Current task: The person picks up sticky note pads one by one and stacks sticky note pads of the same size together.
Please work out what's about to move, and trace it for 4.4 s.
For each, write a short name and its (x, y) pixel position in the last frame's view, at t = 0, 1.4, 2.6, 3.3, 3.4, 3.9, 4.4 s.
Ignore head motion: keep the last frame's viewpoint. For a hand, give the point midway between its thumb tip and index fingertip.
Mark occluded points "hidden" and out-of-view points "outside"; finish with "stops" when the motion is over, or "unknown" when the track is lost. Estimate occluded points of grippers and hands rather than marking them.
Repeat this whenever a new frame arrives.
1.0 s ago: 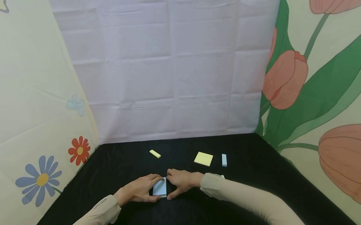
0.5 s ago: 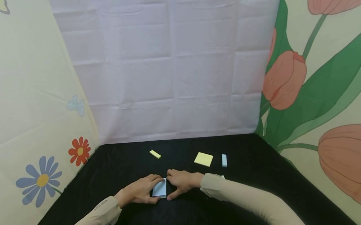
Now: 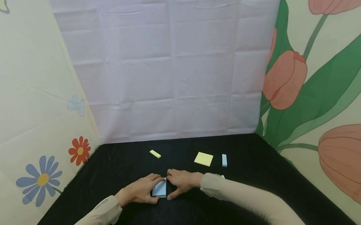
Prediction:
left hand: (171, 189) (171, 185) (176, 179) (179, 179) (180, 179) (184, 181) (188, 181)
right hand: (175, 190) (175, 189) (183, 181) (186, 178) (186, 177) (189, 174) (193, 171)

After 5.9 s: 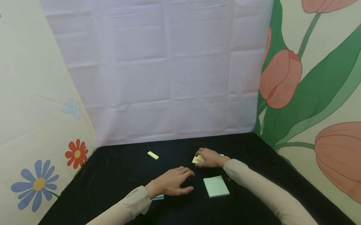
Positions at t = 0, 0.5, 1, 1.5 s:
left hand: (202, 182) (207, 181) (210, 182) (214, 183)

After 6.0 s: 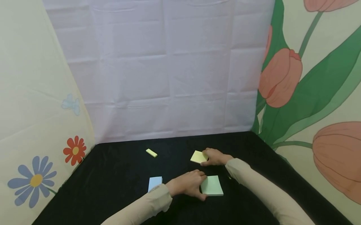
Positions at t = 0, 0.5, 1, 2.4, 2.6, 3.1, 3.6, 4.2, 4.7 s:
green square sticky note pad: (211, 186) (207, 184) (201, 182) (187, 183) stops
left hand: (214, 189) (210, 187) (205, 185) (191, 186) (190, 186) (187, 184) stops

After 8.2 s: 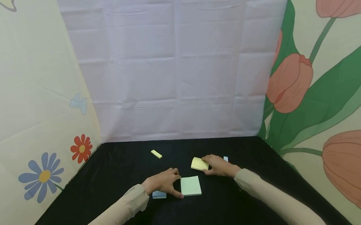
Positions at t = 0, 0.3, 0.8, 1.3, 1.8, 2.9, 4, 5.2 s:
yellow square sticky note pad: (200, 164) (199, 164) (196, 169) (195, 173) (192, 178) (190, 184) stops
right hand: (209, 165) (208, 166) (206, 170) (204, 175) (201, 180) (199, 186) stops

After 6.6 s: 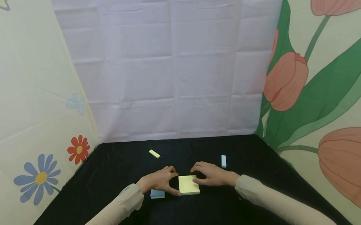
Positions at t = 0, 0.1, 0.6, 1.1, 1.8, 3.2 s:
left hand: (187, 185) (187, 184) (184, 177) (182, 173) (176, 168) (165, 163)
right hand: (199, 177) (200, 176) (205, 170) (210, 168) (215, 165) (224, 161)

